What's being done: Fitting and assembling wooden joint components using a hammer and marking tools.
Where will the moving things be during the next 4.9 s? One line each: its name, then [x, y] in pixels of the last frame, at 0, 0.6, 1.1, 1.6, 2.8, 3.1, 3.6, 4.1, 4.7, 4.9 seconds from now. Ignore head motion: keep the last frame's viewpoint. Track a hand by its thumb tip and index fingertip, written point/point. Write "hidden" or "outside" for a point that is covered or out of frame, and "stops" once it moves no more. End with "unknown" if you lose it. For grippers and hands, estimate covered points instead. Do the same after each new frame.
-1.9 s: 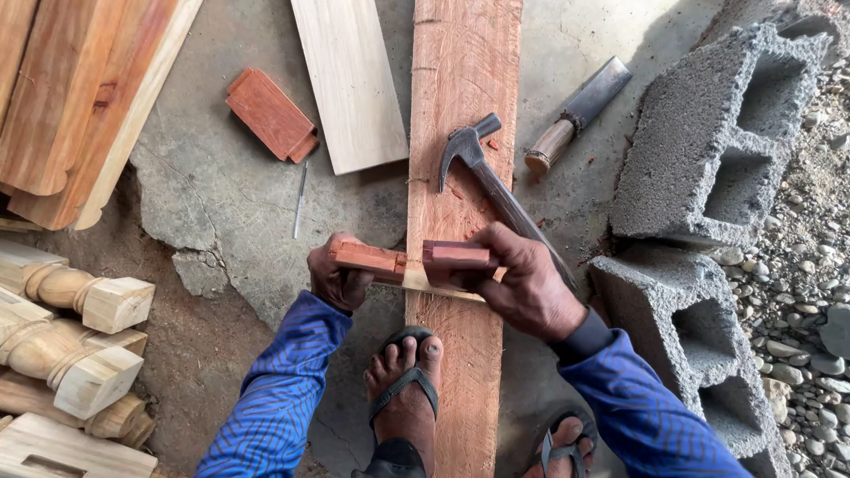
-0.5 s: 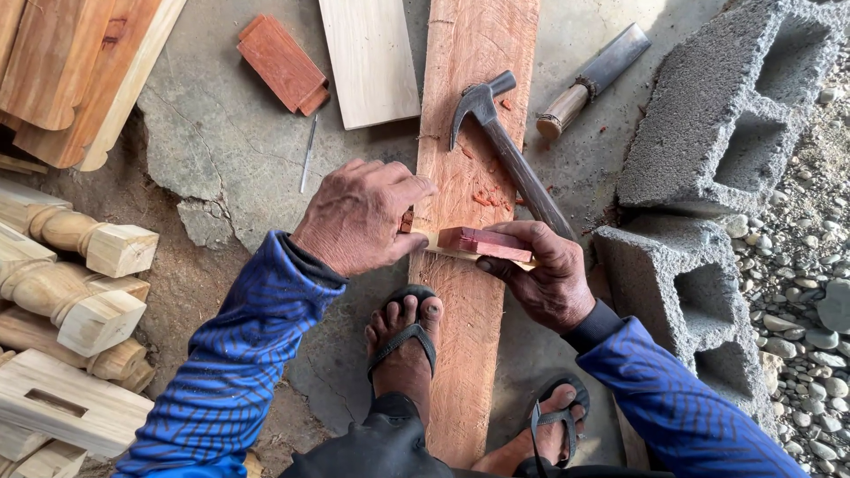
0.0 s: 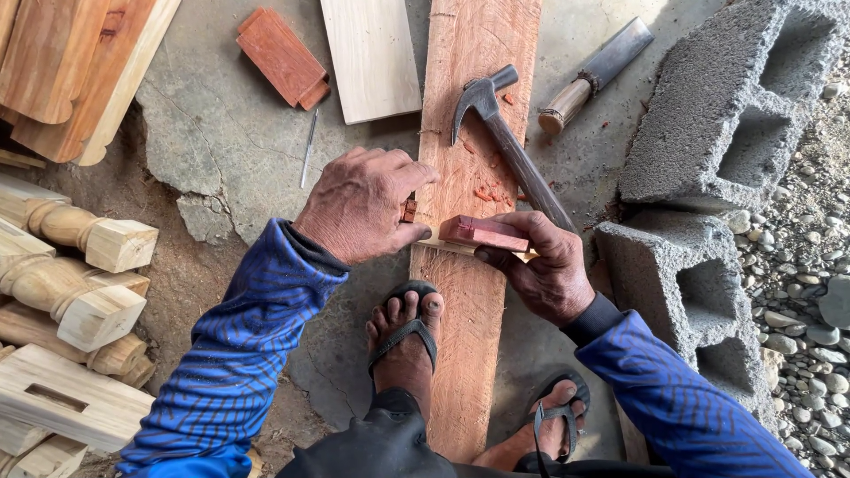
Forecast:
claw hammer: [513, 151] [513, 151] [513, 151] [513, 151] [508, 135] [564, 174] [542, 290] [533, 286] [551, 297] [524, 293]
dark red wooden tenon block: [485, 235] [485, 233] [488, 244] [487, 251] [485, 260] [482, 258] [459, 253] [455, 248] [461, 252] [450, 256]
pale mortised rail with orange slat attached: [428, 236] [436, 236] hidden hidden [533, 267] [528, 267] [548, 276] [554, 277] [543, 277] [539, 277]
left hand: [424, 237]/[428, 179] [432, 249]/[451, 196] [447, 259]/[462, 212] [459, 257]/[447, 232] [440, 263]/[445, 238] [443, 266]/[441, 240] [449, 264]/[438, 242] [444, 257]/[440, 238] [438, 257]/[433, 241] [443, 262]/[435, 246]
right hand: [481, 257]/[494, 223] [482, 256]/[495, 226] [486, 263]/[488, 229] [486, 269]/[487, 236] [518, 184]/[544, 180] [587, 232]/[616, 229] [587, 335]/[622, 308] [571, 328]/[610, 316] [586, 346]/[615, 332] [563, 332]/[603, 316]

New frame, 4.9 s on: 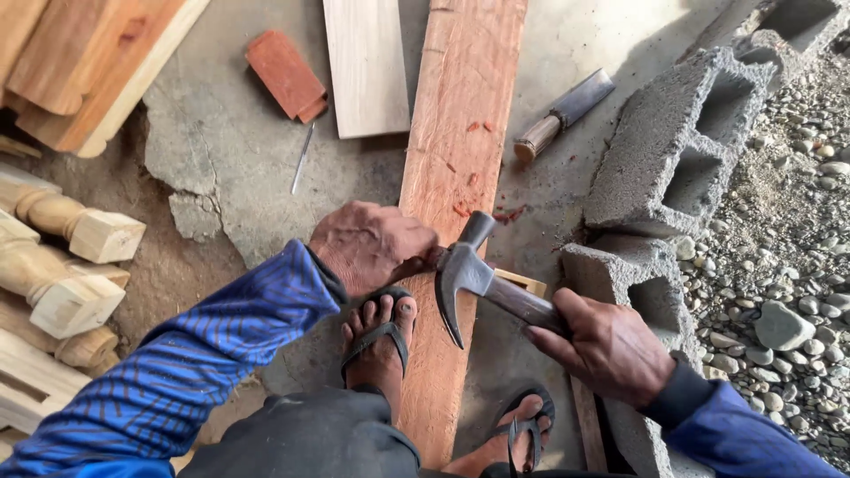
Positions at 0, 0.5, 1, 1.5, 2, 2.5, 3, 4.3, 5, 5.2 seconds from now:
claw hammer: [502, 292] [502, 293] [566, 266] [551, 276] [543, 283] [509, 280] [501, 288] [512, 191] stops
dark red wooden tenon block: [437, 258] [433, 253] [460, 253] [454, 247] [452, 242] [437, 236] [435, 249] [444, 258] [448, 264] [472, 279]
pale mortised rail with orange slat attached: [515, 280] [513, 279] [410, 244] [408, 241] [408, 237] [408, 233] [409, 247] [415, 248] [427, 239] [413, 248]
left hand: [430, 263]/[424, 248] [414, 262]/[421, 234] [376, 230]/[380, 227] [371, 230]/[376, 224] [365, 223]/[374, 217] [372, 224]/[375, 220] [369, 231]/[372, 228] [390, 252]/[380, 249] [410, 295]/[417, 245] [465, 353]/[460, 273]
right hand: [536, 336]/[572, 323] [534, 336]/[568, 322] [578, 333]/[589, 325] [558, 335]/[584, 331] [557, 332]/[583, 324] [546, 331]/[575, 325] [535, 331]/[570, 321] [455, 269]/[462, 263] [455, 289]/[449, 251] [481, 315]/[451, 248]

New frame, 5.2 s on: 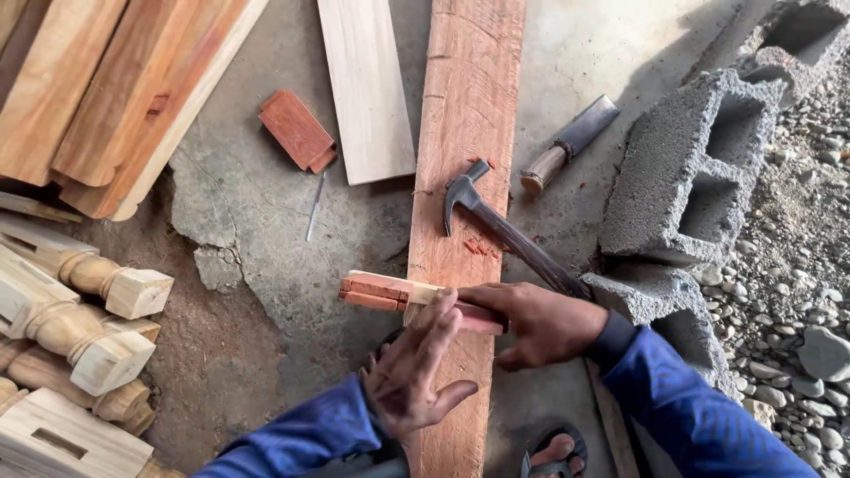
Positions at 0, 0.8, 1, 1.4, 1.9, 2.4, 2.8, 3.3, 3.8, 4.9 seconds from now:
claw hammer: [511, 236] [494, 227] [525, 199] [522, 283] [492, 287] [485, 290] [484, 293] [490, 288] [485, 297] [570, 237]
dark red wooden tenon block: [478, 319] [429, 288] [437, 270] [436, 270] [422, 257] [417, 260] [417, 262] [418, 260] [411, 268] [414, 257]
pale mortised rail with orange slat attached: [420, 293] [470, 293] [467, 289] [492, 291] [364, 242] [364, 246] [364, 250] [364, 249] [357, 258] [417, 330]
left hand: [477, 394]/[463, 319] [451, 302]/[435, 286] [455, 291]/[444, 268] [456, 287]/[451, 274] [448, 257]/[435, 264] [447, 265]/[432, 266] [446, 264]/[430, 267] [444, 263]/[429, 268] [443, 264]/[433, 266] [416, 230]/[434, 239]
right hand: [491, 354]/[456, 290] [504, 263]/[521, 254] [528, 246]/[540, 255] [561, 338]/[593, 316] [531, 337]/[570, 321] [526, 334]/[562, 318] [523, 334]/[559, 320] [526, 336]/[561, 325] [519, 346]/[554, 333] [579, 273]/[596, 289]

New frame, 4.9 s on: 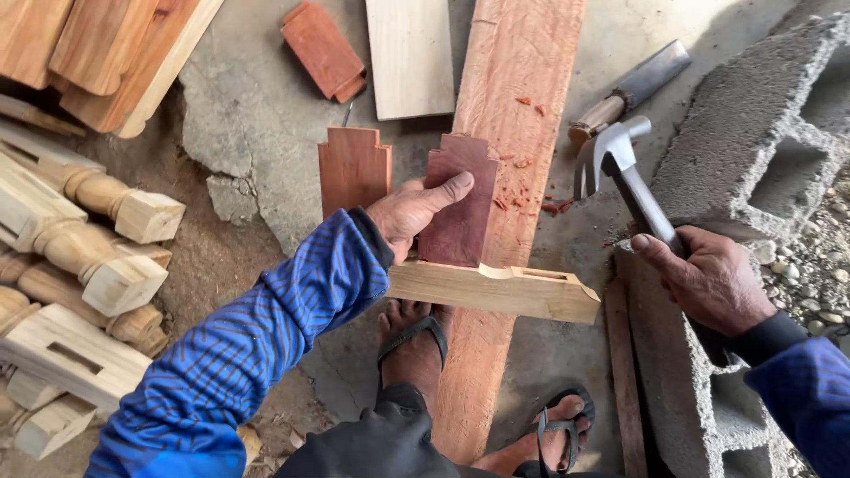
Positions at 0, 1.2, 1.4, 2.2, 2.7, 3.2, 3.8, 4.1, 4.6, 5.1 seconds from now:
claw hammer: [640, 202] [604, 219] [597, 251] [576, 271] [593, 257] [640, 264] [733, 264] [759, 280] [745, 298] [658, 290]
dark red wooden tenon block: [457, 206] [509, 183] [514, 201] [499, 189] [484, 189] [506, 192] [496, 176] [501, 188] [497, 179] [513, 205]
pale mortised rail with orange slat attached: [452, 287] [526, 207] [427, 185] [419, 176] [416, 179] [423, 179] [471, 241] [479, 265] [484, 260] [539, 219]
left hand: [465, 176]/[479, 188] [509, 201]/[511, 178] [527, 219]/[502, 193] [525, 212]/[503, 190] [512, 210]/[496, 184] [513, 218]/[490, 190] [501, 146]/[504, 142] [510, 147]/[499, 161] [506, 135]/[487, 146] [524, 227]/[508, 198]
right hand: [642, 244]/[654, 262] [577, 271]/[569, 262] [589, 280]/[556, 287] [562, 300]/[536, 322] [590, 318]/[598, 304] [610, 314]/[626, 303] [690, 323]/[679, 322] [710, 330]/[693, 327] [706, 352]/[689, 349] [650, 309]/[611, 320]

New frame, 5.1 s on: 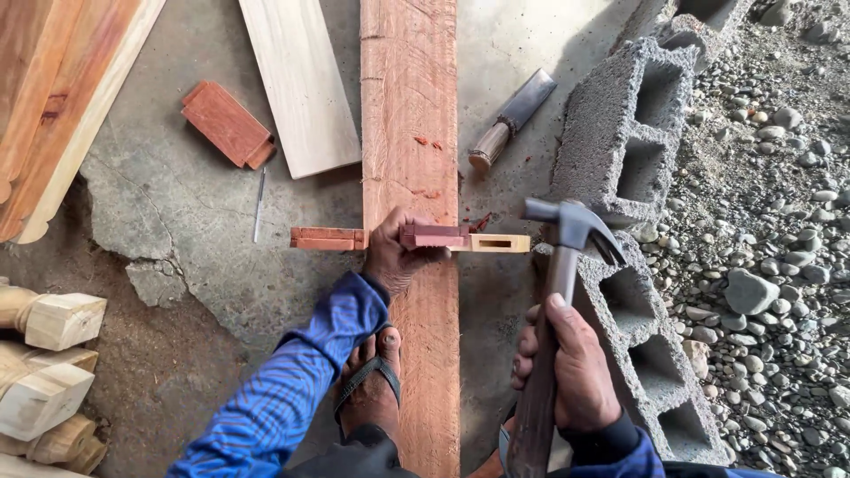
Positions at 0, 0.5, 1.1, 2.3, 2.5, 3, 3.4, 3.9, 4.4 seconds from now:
claw hammer: [560, 281] [544, 289] [529, 292] [518, 286] [470, 280] [498, 263] [491, 278] [537, 297] [476, 294]
dark red wooden tenon block: [433, 236] [434, 232] [396, 181] [349, 197] [352, 213] [322, 173] [342, 212] [374, 206] [380, 244]
pale mortised rail with orange slat attached: [458, 244] [458, 247] [409, 241] [371, 231] [372, 245] [367, 219] [362, 261] [383, 243] [279, 228]
left hand: [447, 254]/[428, 231] [443, 252]/[427, 231] [408, 179]/[406, 162] [380, 206]/[350, 194] [374, 223]/[377, 218] [350, 191]/[342, 189] [344, 203]/[345, 189] [396, 218]/[370, 204] [380, 228]/[367, 218]
right hand: [558, 298]/[534, 316] [536, 298]/[518, 318] [514, 320]/[519, 333] [500, 321]/[508, 310] [470, 320]/[484, 322] [488, 316]/[498, 320] [486, 318]/[491, 321] [497, 320]/[513, 319] [491, 331]/[497, 322]

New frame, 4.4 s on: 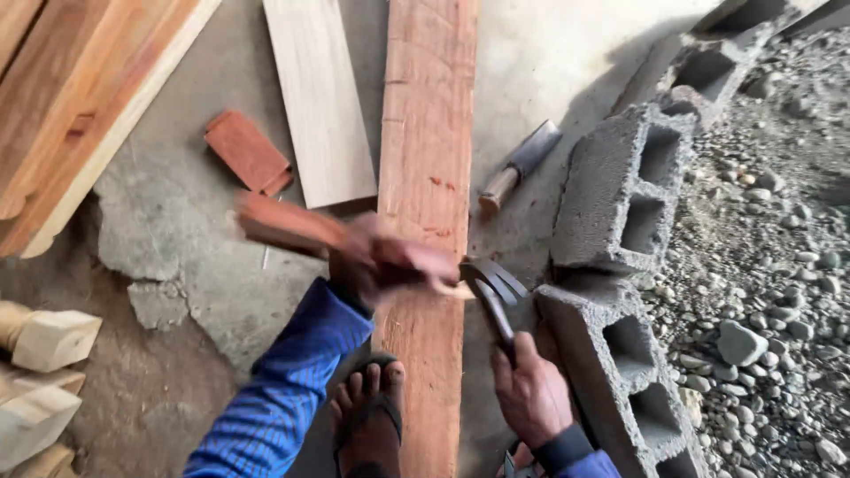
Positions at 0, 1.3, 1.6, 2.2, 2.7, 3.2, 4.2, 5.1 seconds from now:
dark red wooden tenon block: [414, 260] [375, 238] [435, 306] [378, 328] [373, 339] [379, 322] [447, 329] [440, 293]
pale mortised rail with orange slat attached: [319, 236] [361, 313] [379, 349] [344, 352] [356, 359] [367, 349] [315, 334] [251, 287]
left hand: [418, 244]/[403, 234] [352, 192]/[394, 204] [446, 275]/[452, 278] [313, 289]/[324, 298] [299, 233]/[319, 246] [312, 238]/[324, 235] [216, 241]/[229, 242] [166, 255]/[82, 288]
right hand: [508, 354]/[515, 345] [477, 322]/[484, 337] [473, 274]/[472, 228] [403, 323]/[381, 277] [380, 336]/[377, 314] [378, 342]/[369, 311] [512, 334]/[482, 276] [456, 311]/[433, 301]

